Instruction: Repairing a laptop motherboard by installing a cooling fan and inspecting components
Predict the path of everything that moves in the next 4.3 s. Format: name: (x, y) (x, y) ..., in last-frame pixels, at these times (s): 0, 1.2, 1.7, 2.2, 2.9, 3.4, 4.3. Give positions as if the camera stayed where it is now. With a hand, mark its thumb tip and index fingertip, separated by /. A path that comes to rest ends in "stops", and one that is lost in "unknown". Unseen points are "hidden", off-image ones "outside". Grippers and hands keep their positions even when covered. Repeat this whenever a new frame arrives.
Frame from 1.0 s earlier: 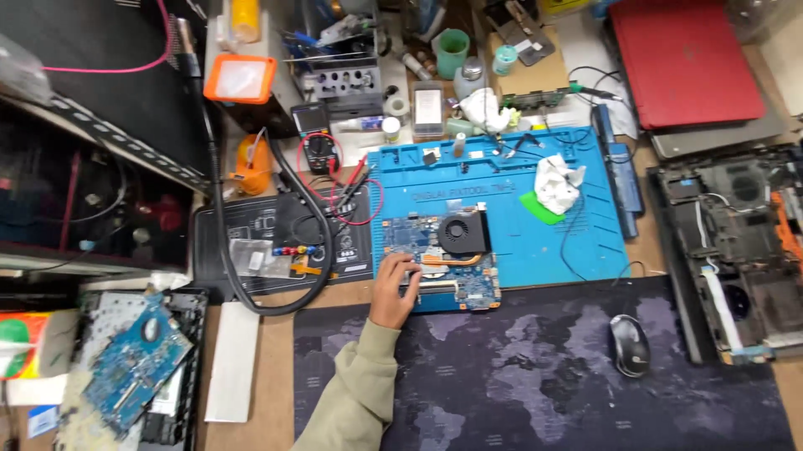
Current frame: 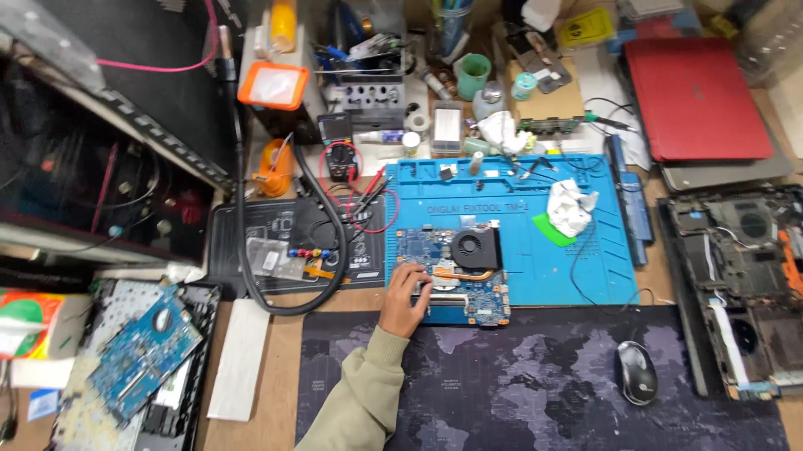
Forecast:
left hand: (431, 284)/(429, 282) (443, 267)/(440, 260) stops

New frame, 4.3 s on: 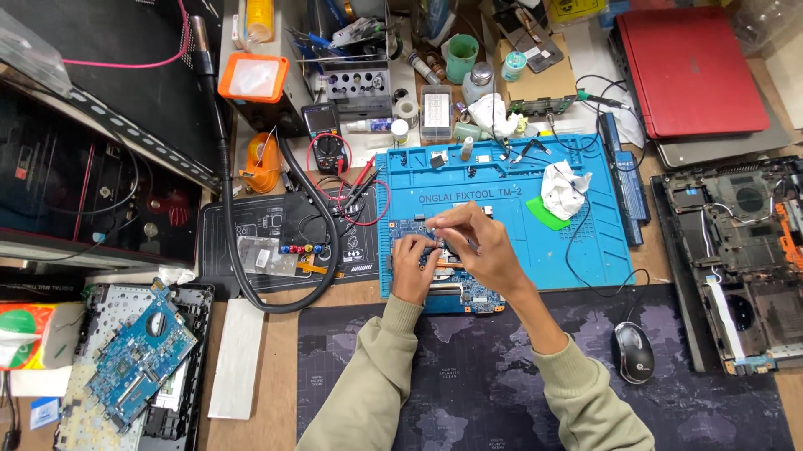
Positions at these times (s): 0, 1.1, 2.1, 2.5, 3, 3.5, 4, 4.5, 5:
dark-handled screwdriver: (438, 233) (447, 229) (449, 237) (478, 213) (512, 219) stops
left hand: (440, 249)/(436, 248) (440, 250)/(437, 247) (438, 250)/(436, 247) (435, 251)/(438, 248) (436, 247)/(432, 247) (399, 185)/(399, 181) (394, 178)/(395, 178) (403, 189)/(412, 181) (397, 189)/(414, 172)
right hand: (438, 235)/(437, 225) (442, 234)/(451, 222) (444, 245)/(451, 238) (469, 225)/(480, 205) (514, 220)/(512, 200) stops

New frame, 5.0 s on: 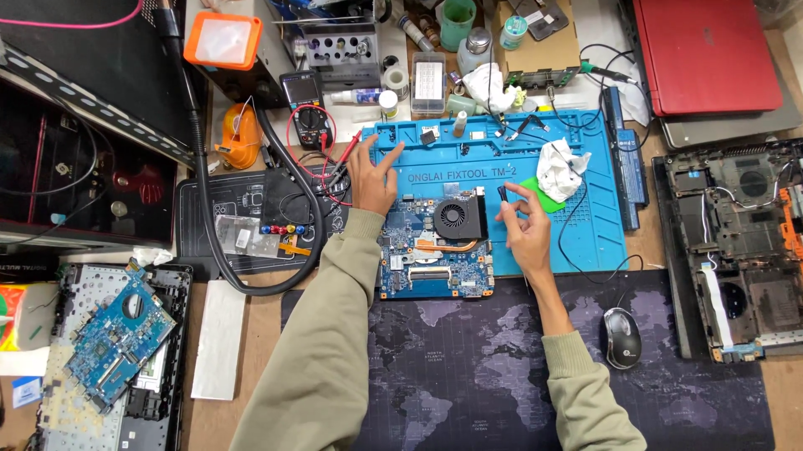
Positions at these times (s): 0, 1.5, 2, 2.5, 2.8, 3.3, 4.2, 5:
dark-handled screwdriver: (506, 203) (511, 207) (512, 207) (501, 217) (491, 213) hidden hidden (503, 278)
left hand: (385, 167)/(403, 148) (402, 239)/(405, 230) (402, 242)/(403, 234) (406, 246)/(406, 235) (411, 248)/(406, 232) (467, 261)/(462, 234) (463, 260)/(460, 234) (456, 257)/(459, 234)
right hand: (507, 205)/(507, 184) (510, 203)/(512, 181) (511, 204)/(513, 183) (500, 215)/(502, 193) (500, 205)/(503, 187) (455, 195)/(464, 198) (455, 190)/(466, 188) (452, 193)/(466, 197)

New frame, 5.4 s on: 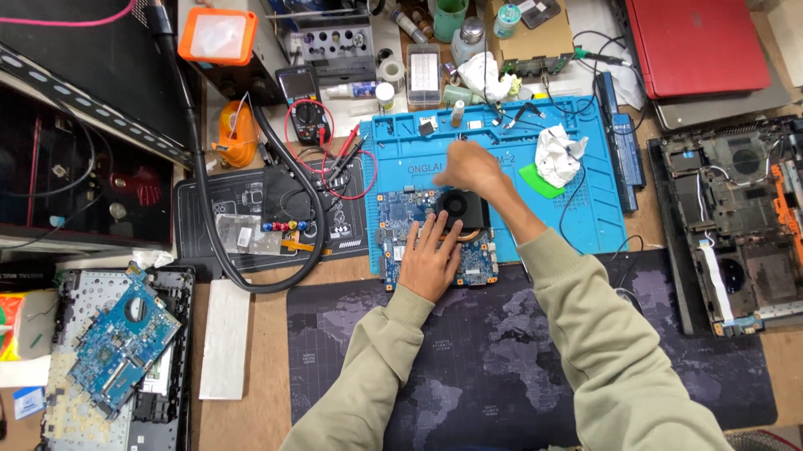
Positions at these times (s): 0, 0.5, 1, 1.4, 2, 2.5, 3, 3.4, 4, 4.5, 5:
black cooling fan with copper heatsink: (460, 210) (461, 211) (460, 210) (459, 210) (480, 222) (520, 241) (569, 240) (650, 230) (736, 206) stops
dark-handled screwdriver: (522, 253) (522, 253) (522, 253) (522, 253) (522, 253) (522, 253) (522, 253) (522, 253) (522, 253) (522, 253) (532, 187)
left hand: (460, 244)/(462, 222) (461, 245)/(463, 221) (399, 224)/(407, 210) (366, 223)/(372, 213) (369, 223)/(374, 212) (383, 223)/(392, 215) (574, 236)/(572, 226) (643, 235)/(651, 217) (625, 247)/(633, 235) (549, 211)/(561, 198) (392, 195)/(400, 179)
right hand: (433, 179)/(457, 181) (457, 194)/(455, 183) (468, 230)/(461, 191) (468, 229)/(459, 198) (504, 217)/(471, 203) (528, 234)/(511, 229) (561, 260)/(612, 200) (632, 245)/(692, 198) (715, 212)/(796, 186) (570, 210)/(574, 205) (504, 213)/(499, 184)

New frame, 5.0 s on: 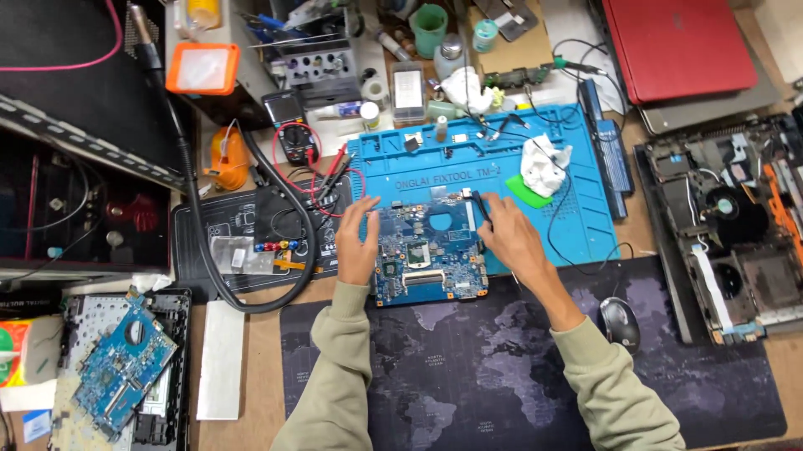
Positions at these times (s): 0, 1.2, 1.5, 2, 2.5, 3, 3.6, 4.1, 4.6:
dark-handled screwdriver: (483, 210) (271, 78) hidden hidden hidden hidden hidden hidden hidden
small silver screwdriver: hidden hidden hidden hidden hidden (320, 80) (367, 130) (453, 204) (464, 254)
left hand: (374, 214)/(382, 198) (364, 228)/(368, 214) (365, 229)/(368, 215) (364, 229)/(367, 214) (363, 228)/(367, 214) (363, 228)/(366, 216) (366, 227)/(368, 217) (363, 240)/(370, 228) (373, 251)/(377, 238)
right hand: (488, 227)/(482, 199) (270, 86)/(264, 77) (299, 84)/(274, 63) (324, 93)/(317, 66) (327, 81)/(317, 69) (311, 85)/(311, 73) (355, 127)/(357, 123) (429, 185)/(433, 170) (459, 252)/(456, 247)

